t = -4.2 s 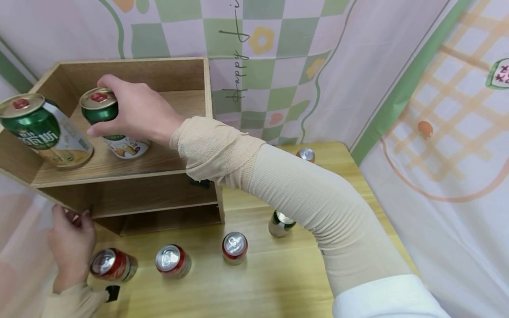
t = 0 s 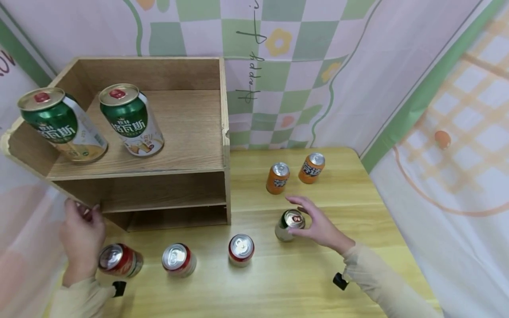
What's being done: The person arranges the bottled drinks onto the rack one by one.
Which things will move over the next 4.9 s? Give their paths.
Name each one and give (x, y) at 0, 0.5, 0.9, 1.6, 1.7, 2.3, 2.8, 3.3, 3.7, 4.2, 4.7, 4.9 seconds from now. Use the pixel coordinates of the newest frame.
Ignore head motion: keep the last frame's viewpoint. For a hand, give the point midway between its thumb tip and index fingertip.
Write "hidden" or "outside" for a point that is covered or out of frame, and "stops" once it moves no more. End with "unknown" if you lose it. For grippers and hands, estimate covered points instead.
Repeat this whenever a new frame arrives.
green and gold kvass can: (289, 225) (289, 225) (290, 226) (289, 226) (289, 226) (290, 224) (295, 203) (305, 180) (309, 164) (307, 138) (301, 105) (294, 87)
right hand: (298, 215) (300, 220) (298, 223) (296, 222) (297, 221) (296, 219) (302, 196) (310, 172) (315, 152) (313, 123) (306, 87) (299, 68)

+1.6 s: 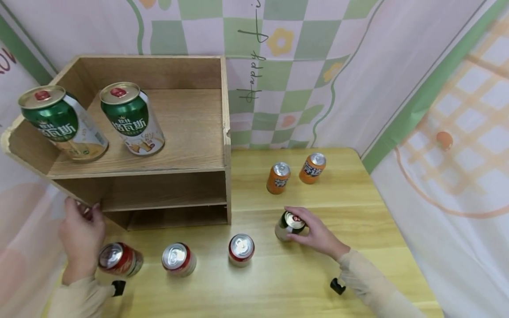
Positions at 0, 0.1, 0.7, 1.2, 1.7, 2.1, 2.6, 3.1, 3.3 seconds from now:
green and gold kvass can: (289, 226) (290, 226) (290, 224) (295, 203) (306, 180) (310, 165) (309, 138) (303, 105) (296, 87)
right hand: (297, 222) (297, 221) (297, 219) (302, 196) (311, 172) (317, 152) (314, 123) (308, 86) (301, 68)

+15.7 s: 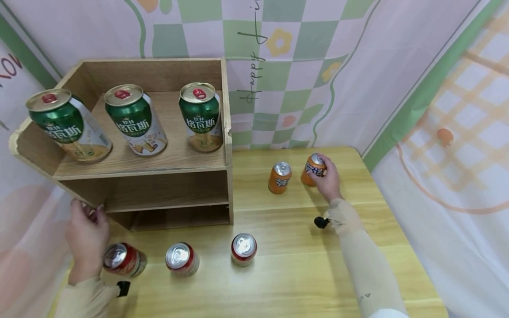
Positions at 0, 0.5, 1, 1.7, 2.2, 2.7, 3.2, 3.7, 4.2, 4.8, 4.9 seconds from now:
orange Fanta can: (314, 170) (318, 167) (318, 165) (318, 167) (312, 172) (296, 185) (273, 194) (249, 203) (230, 208) (204, 209) (199, 209)
right hand: (324, 163) (328, 162) (327, 159) (327, 160) (320, 166) (304, 181) (279, 191) (255, 202) (235, 206) (207, 209) (202, 209)

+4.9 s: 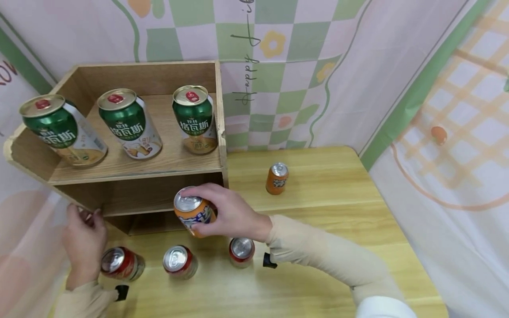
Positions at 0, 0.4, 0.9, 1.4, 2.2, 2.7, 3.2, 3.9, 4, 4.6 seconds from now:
orange Fanta can: (195, 211) (179, 208) (165, 201) (152, 196) (138, 190) (135, 189) (131, 191) (119, 193) (117, 193) (113, 194)
right hand: (198, 211) (182, 208) (168, 200) (160, 198) (146, 187) (145, 188) (146, 186) (136, 186) (135, 186) (131, 185)

